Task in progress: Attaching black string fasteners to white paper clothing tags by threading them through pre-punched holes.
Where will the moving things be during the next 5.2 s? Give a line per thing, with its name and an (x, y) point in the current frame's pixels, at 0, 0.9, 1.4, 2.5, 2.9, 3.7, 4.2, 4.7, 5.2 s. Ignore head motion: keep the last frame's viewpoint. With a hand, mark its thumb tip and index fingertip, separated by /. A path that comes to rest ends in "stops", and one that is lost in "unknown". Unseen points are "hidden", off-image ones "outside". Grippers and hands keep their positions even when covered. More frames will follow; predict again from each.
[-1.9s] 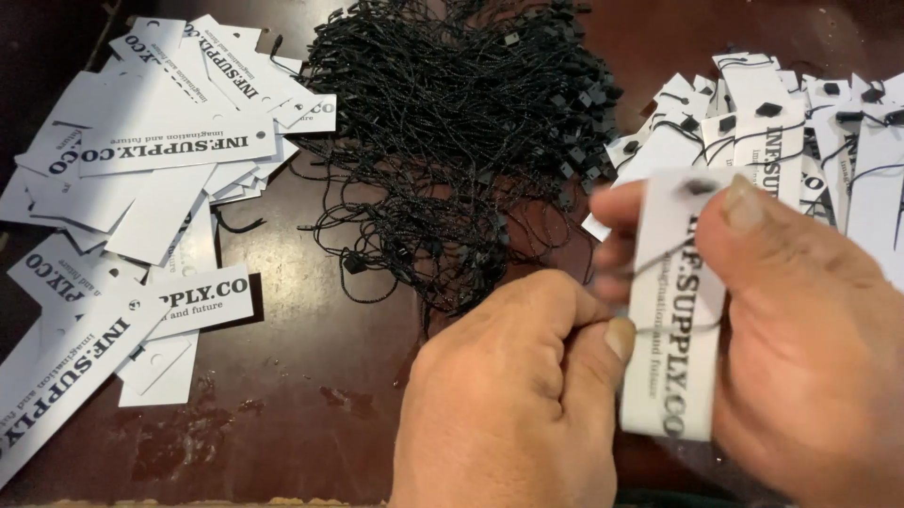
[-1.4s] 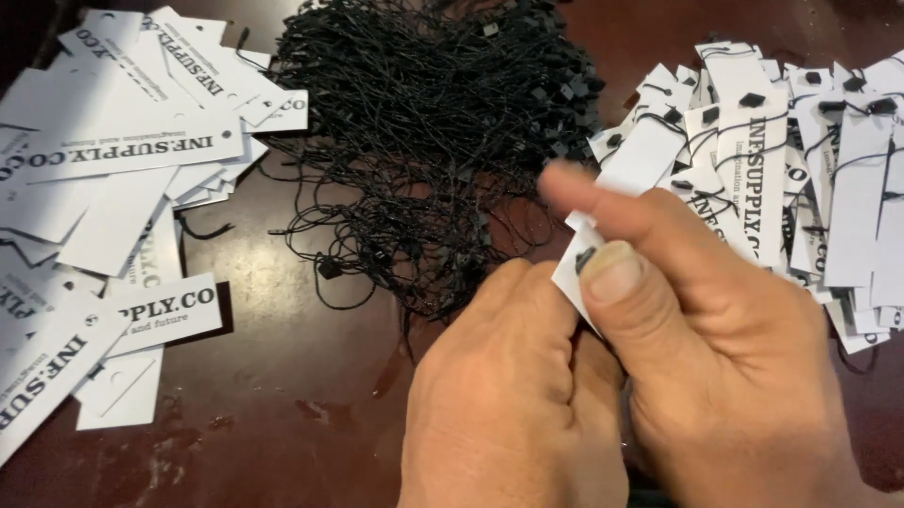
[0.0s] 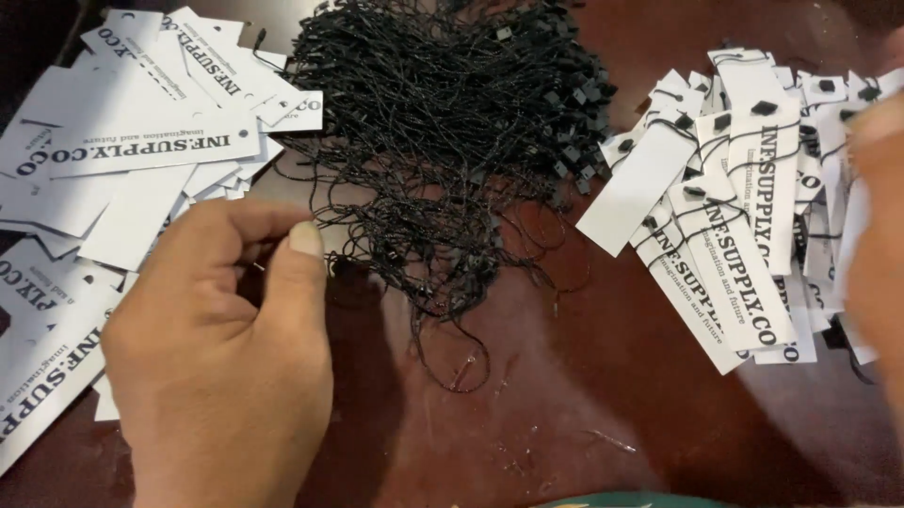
white paper clothing tag: (853, 240) (823, 255) stops
black string fastener: hidden hidden hidden (505, 258) (503, 258) (533, 255) (513, 264) (542, 237) (534, 227)
left hand: (298, 235)/(306, 224) (295, 243)/(288, 258) (221, 196)/(195, 232) (463, 277)/(459, 290) (453, 272)/(452, 287) (527, 280)/(499, 305) (493, 283)/(491, 297) (544, 253)/(557, 230) (495, 223)/(511, 260)
right hand: (871, 129)/(835, 142) (484, 317)/(449, 263) (475, 282)/(476, 290) (538, 252)/(527, 235) (534, 246)/(533, 230) (546, 228)/(536, 221) (517, 268)/(498, 256) (568, 221)/(555, 227) (541, 236)/(535, 265)

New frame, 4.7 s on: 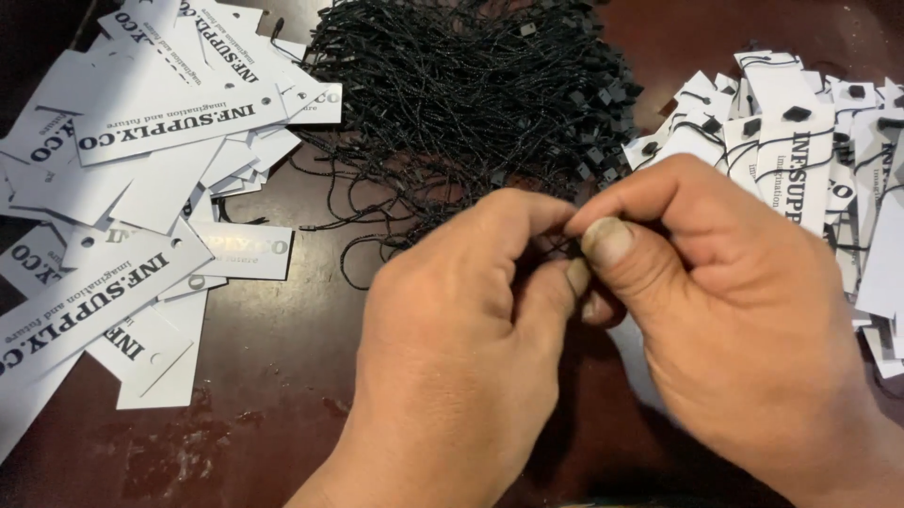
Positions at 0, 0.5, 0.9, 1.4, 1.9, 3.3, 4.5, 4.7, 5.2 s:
white paper clothing tag: (92, 306) (92, 306) (92, 306) (92, 306) (92, 306) (92, 306) (92, 306) (92, 306) (178, 246)
black string fastener: (568, 244) (560, 234) (542, 264) (581, 252) (528, 258) (553, 201) (556, 302) (536, 299) (525, 283)
left hand: (571, 261)/(585, 238) (525, 230)/(539, 268) (511, 231)/(517, 280) (542, 261)/(537, 280) (500, 209)/(493, 232) (506, 273)/(516, 283) (603, 178)/(605, 126) (529, 157)/(514, 107) (213, 251)/(166, 212)
right hand: (595, 228)/(580, 234) (565, 242)/(558, 271) (560, 256)/(591, 183) (621, 193)/(612, 203) (555, 248)/(556, 237) (809, 94)/(759, 104) (609, 256)/(543, 274) (565, 272)/(543, 285) (532, 285)/(531, 300)

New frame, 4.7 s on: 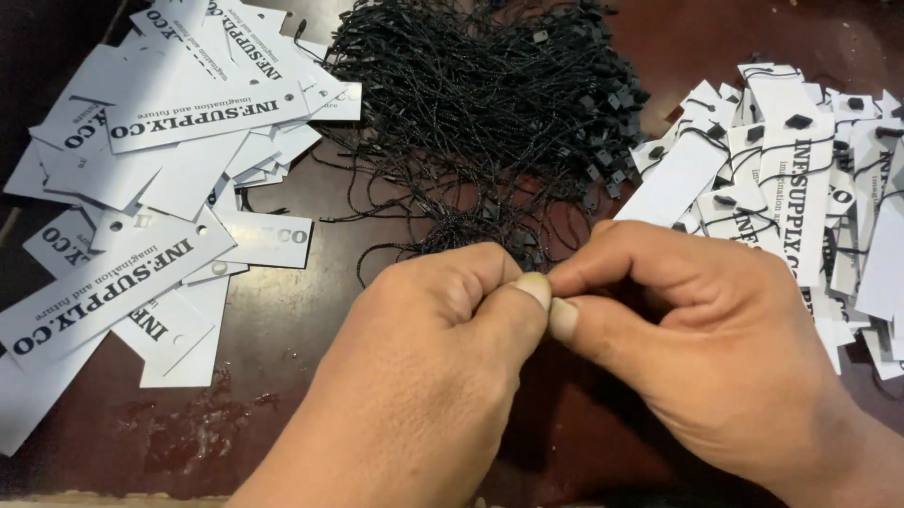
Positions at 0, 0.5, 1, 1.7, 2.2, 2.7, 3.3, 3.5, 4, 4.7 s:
white paper clothing tag: (116, 292) (200, 235) (193, 233) (571, 256) (588, 314) (606, 315) (625, 322) (623, 322) (625, 316) (636, 392)
black string fastener: (551, 289) (536, 279) (538, 286) (586, 264) (614, 355) (631, 367) (634, 345) (644, 382) (644, 384) (590, 306)
left hand: (551, 151)/(536, 106) (233, 242)/(188, 203) (214, 227)/(170, 225) (529, 228)/(524, 244) (573, 270)/(598, 221) (581, 286)/(616, 224) (579, 293)/(609, 227) (574, 295)/(605, 228) (591, 318)/(626, 228) (587, 325)/(585, 328)
right hand: (578, 266)/(555, 279) (543, 281)/(541, 296) (547, 286)/(544, 295) (596, 263)/(594, 264) (618, 239)/(616, 250) (626, 231)/(627, 243) (623, 243)/(631, 253) (627, 238)/(627, 254) (630, 239)/(628, 253) (598, 273)/(599, 304)

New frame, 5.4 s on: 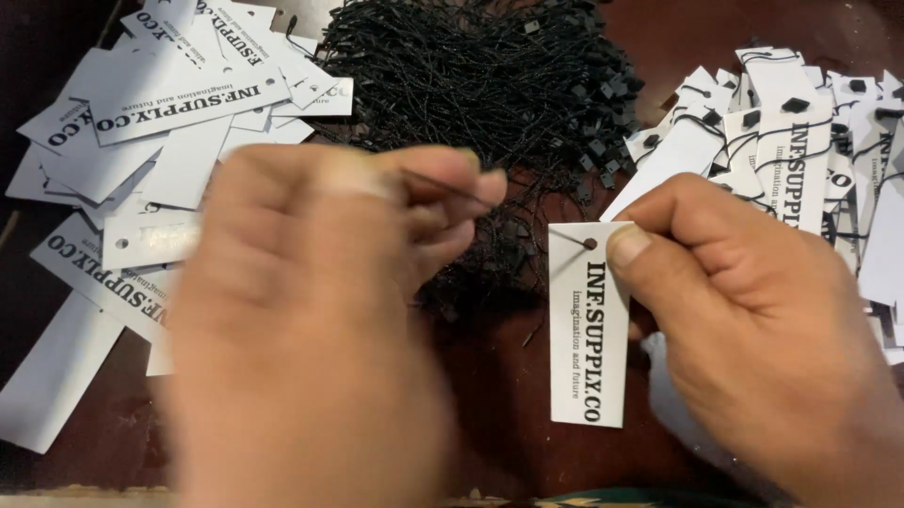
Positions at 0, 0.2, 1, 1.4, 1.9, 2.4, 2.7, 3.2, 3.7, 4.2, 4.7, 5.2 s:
white paper clothing tag: (588, 325) (604, 283) (666, 278) (684, 259) (764, 288) (752, 299) (748, 273) (767, 314) (731, 297) (692, 301) (636, 272) (604, 260)
black string fastener: (523, 219) (476, 207) (584, 240) (594, 248) (685, 236) (674, 219) (689, 174) (679, 248) (675, 276) (657, 302) (630, 265) (588, 260)
left hand: (511, 253)/(499, 244) (521, 290)/(509, 288) (484, 264)/(516, 293) (512, 292)/(536, 326) (545, 317)/(554, 348) (493, 297)/(486, 325) (500, 294)/(495, 324) (522, 309)/(515, 340) (525, 308)/(517, 340) (545, 310)/(539, 337) (597, 315)/(586, 341) (615, 304)/(578, 348)
right hand: (624, 236)/(598, 264) (637, 217)/(611, 230) (600, 263)/(612, 199) (610, 227)/(610, 179) (812, 193)/(717, 183) (698, 216)/(705, 155) (780, 164)/(679, 172) (677, 322)/(638, 208) (822, 185)/(638, 184) (679, 196)/(618, 168) (643, 216)/(592, 192) (622, 255)/(578, 252)

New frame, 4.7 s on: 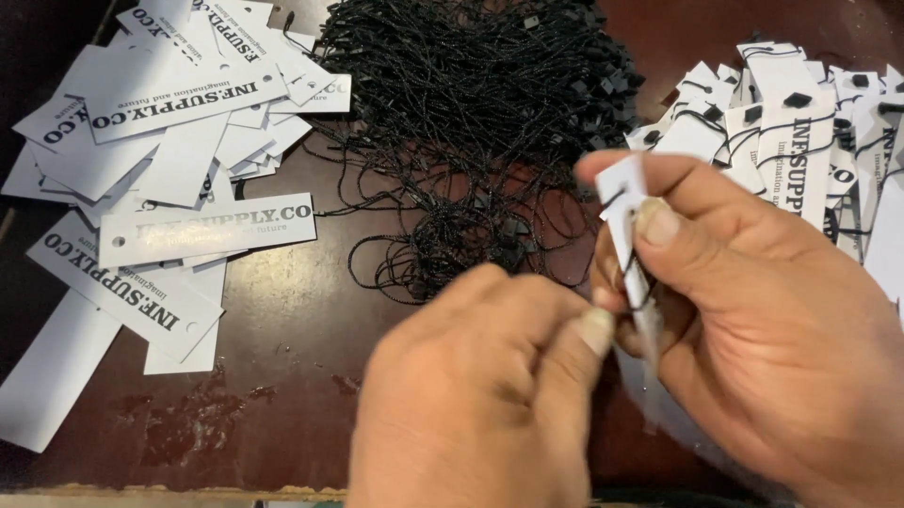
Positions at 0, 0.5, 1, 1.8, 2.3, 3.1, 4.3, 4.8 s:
white paper clothing tag: (636, 268) (603, 256) (773, 186) stops
black string fastener: (630, 261) (588, 256) (729, 152) stops
left hand: (596, 311)/(585, 337) (615, 300)/(577, 345) (376, 242)/(382, 269) (363, 251)/(372, 271) (369, 253)/(374, 271) (371, 247)/(375, 271) (537, 260)/(538, 273) (534, 253)/(527, 271)
right hand: (643, 211)/(592, 187) (622, 250)/(577, 248) unknown

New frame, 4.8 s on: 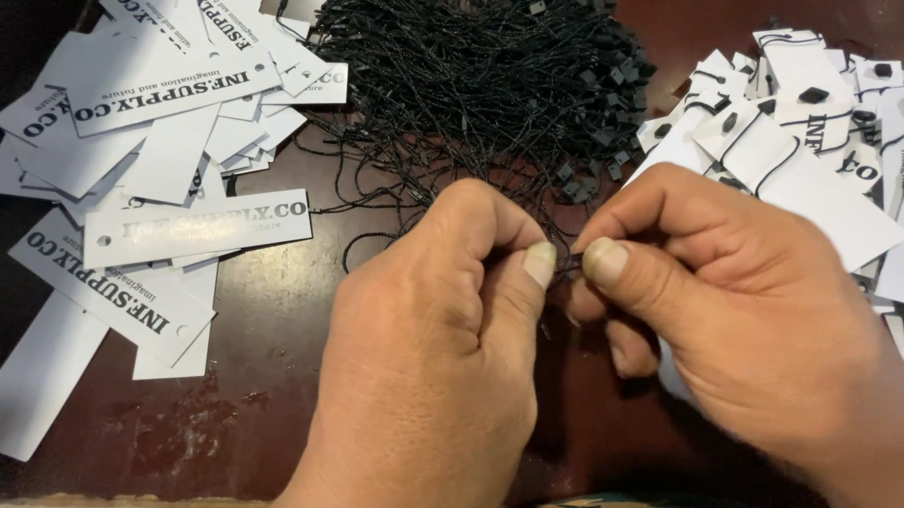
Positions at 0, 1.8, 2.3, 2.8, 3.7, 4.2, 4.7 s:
black string fastener: (568, 264) (558, 234) (577, 241) (567, 177) (539, 288) (548, 317) (502, 295)
left hand: (541, 255)/(534, 275) (506, 252)/(494, 261) (621, 292)/(588, 181) (451, 178)/(465, 227) (523, 278)/(491, 333) (556, 274)/(463, 395) (172, 208)/(67, 234)

